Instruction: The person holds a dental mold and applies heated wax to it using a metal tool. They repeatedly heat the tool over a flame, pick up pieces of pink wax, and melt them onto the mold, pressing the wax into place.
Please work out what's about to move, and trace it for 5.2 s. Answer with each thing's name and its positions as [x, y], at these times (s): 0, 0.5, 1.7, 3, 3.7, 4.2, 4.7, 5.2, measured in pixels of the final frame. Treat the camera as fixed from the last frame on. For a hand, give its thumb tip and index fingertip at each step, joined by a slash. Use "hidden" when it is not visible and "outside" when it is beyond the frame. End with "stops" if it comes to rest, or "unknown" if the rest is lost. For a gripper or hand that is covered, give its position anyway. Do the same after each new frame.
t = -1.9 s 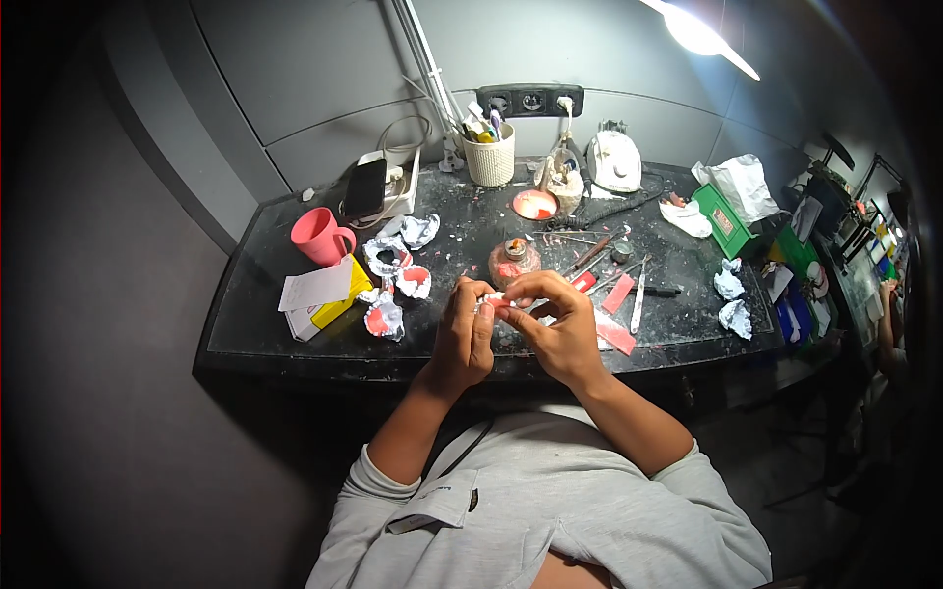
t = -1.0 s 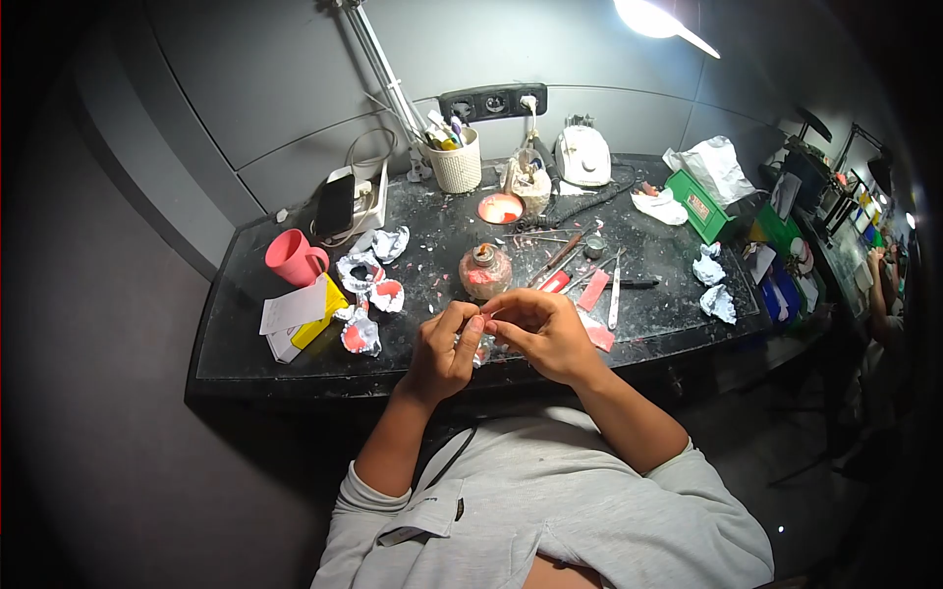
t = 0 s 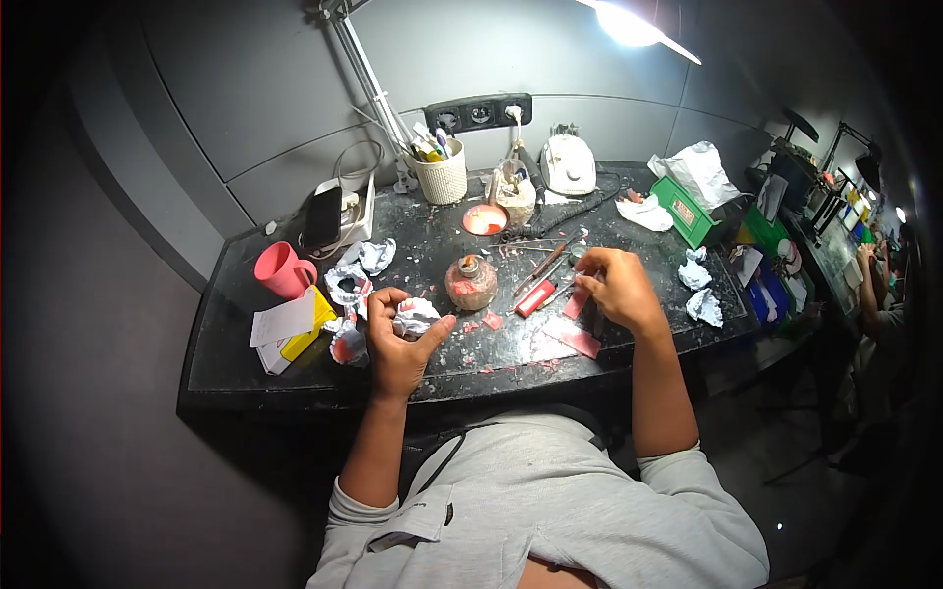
white dental mold with pink wax: [415, 317] [419, 320] [463, 279] [470, 283] [471, 283] [469, 284] [471, 286] [462, 271]
wax knife with wooden handle: [548, 261] [539, 266] [568, 187] [526, 235] [525, 240] [526, 237] [528, 233] [553, 202]
left hand: [446, 315]/[409, 294] [440, 319]/[412, 308] [476, 298]/[468, 262] [478, 307]/[472, 261] [480, 309]/[472, 263] [479, 307]/[470, 264] [480, 308]/[471, 263] [472, 296]/[453, 246]
right hand: [578, 275]/[583, 267] [564, 260]/[549, 257] [571, 181]/[566, 178] [538, 222]/[533, 218] [536, 226]/[532, 221] [538, 226]/[533, 220] [536, 223]/[531, 218] [559, 200]/[558, 192]

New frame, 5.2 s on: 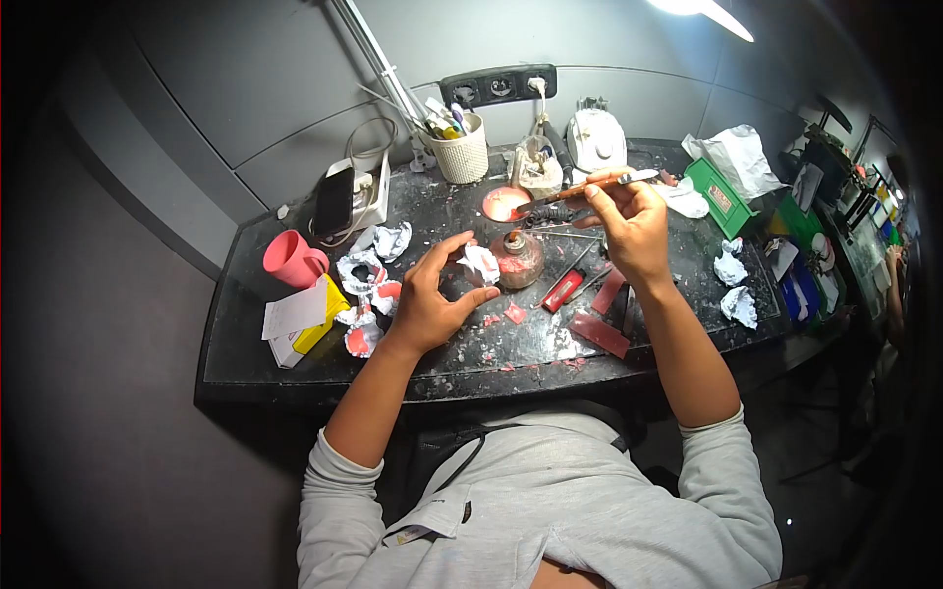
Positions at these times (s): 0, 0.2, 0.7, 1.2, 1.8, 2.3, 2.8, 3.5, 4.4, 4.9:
wax knife with wooden handle: [584, 188] [577, 200] [556, 218] [555, 219] [566, 212] [581, 191] [561, 218] [561, 221] [571, 203] [559, 216]
right hand: [590, 185]/[588, 175] [584, 192]/[579, 185] [560, 216]/[555, 202] [559, 218]/[553, 205] [568, 211]/[562, 201] [585, 187]/[583, 179] [563, 216]/[560, 206] [564, 222]/[558, 207] [579, 198]/[575, 188] [562, 216]/[559, 203]

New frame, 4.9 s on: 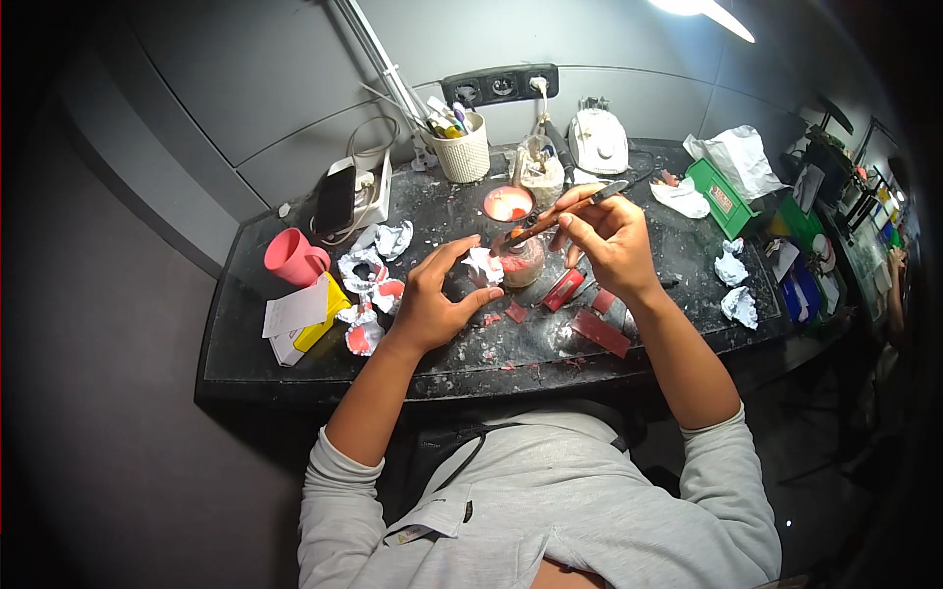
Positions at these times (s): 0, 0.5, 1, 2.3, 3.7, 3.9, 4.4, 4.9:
wax knife with wooden handle: [560, 215] [557, 217] [560, 221] [582, 195] [585, 193] [582, 193] [563, 217] [561, 219]
right hand: [563, 215]/[560, 203] [561, 216]/[558, 206] [564, 215]/[561, 206] [585, 193]/[582, 180] [585, 201]/[580, 186] [586, 193]/[583, 180] [571, 215]/[566, 201] [566, 222]/[560, 205]

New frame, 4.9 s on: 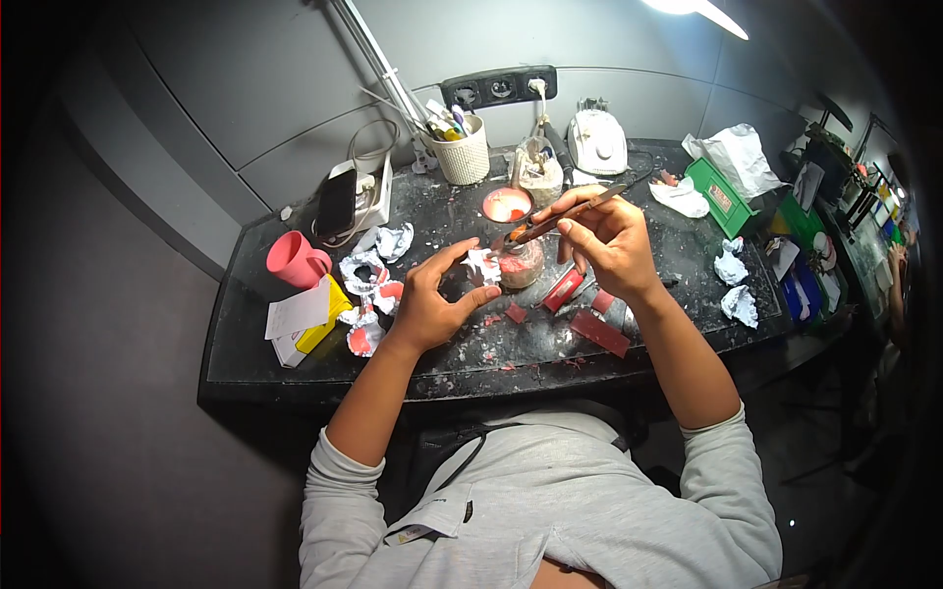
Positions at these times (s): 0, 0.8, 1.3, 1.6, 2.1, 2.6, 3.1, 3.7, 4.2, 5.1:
wax knife with wooden handle: [558, 219] [588, 190] [567, 214] [566, 215] [563, 218] [577, 192] [559, 218] [568, 205] [582, 191] [558, 217]
right hand: [563, 222]/[557, 206] [596, 186]/[592, 176] [568, 216]/[562, 202] [564, 222]/[557, 208] [569, 217]/[563, 204] [583, 188]/[581, 182] [565, 210]/[561, 203] [571, 202]/[569, 193] [586, 187]/[584, 180] [563, 215]/[557, 203]

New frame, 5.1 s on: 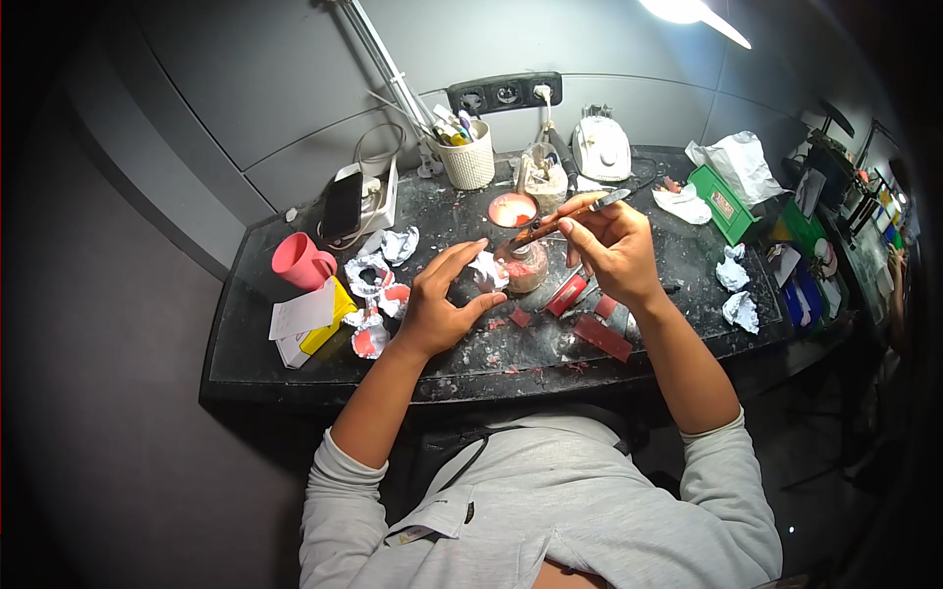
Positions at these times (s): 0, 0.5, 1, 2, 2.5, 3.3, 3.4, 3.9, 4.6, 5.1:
wax knife with wooden handle: [563, 222] [586, 197] [604, 185] [588, 196] [559, 228] [581, 200] [581, 201] [559, 227] [585, 196] [565, 221]
right hand: [568, 221]/[563, 209] [594, 193]/[592, 185] [610, 185]/[611, 173] [601, 190]/[603, 180] [573, 224]/[573, 213] [592, 199]/[596, 188] [593, 197]/[597, 187] [570, 223]/[570, 209] [595, 192]/[599, 181] [579, 213]/[581, 207]

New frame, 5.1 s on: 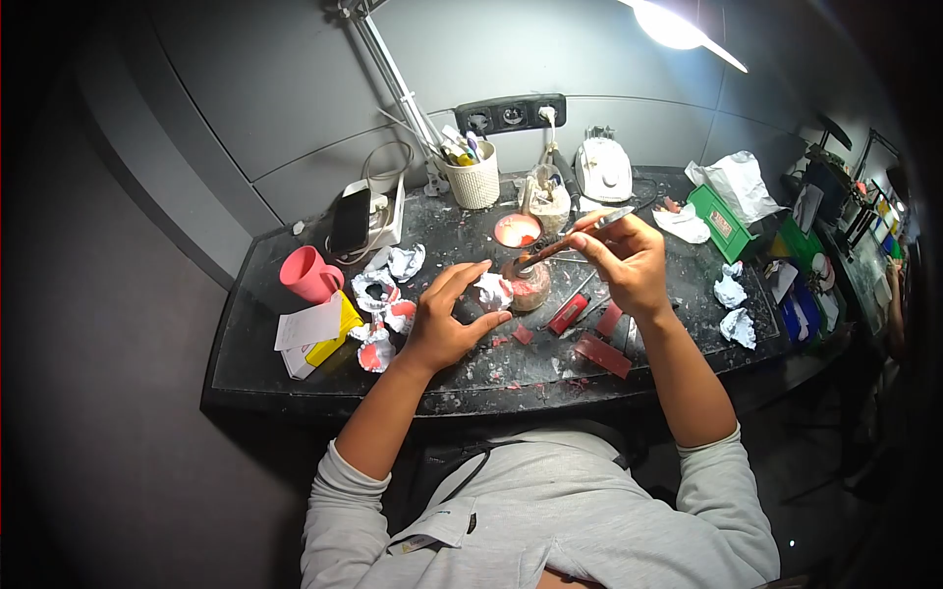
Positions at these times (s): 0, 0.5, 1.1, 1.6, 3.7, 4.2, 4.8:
wax knife with wooden handle: [567, 241] [562, 246] [588, 218] [586, 224] [561, 246] [592, 217] [568, 240]
right hand: [581, 234]/[583, 229] [571, 241]/[573, 230] [597, 213]/[602, 205] [594, 221]/[598, 214] [570, 242]/[572, 229] [599, 215]/[601, 203] [578, 236]/[580, 224]

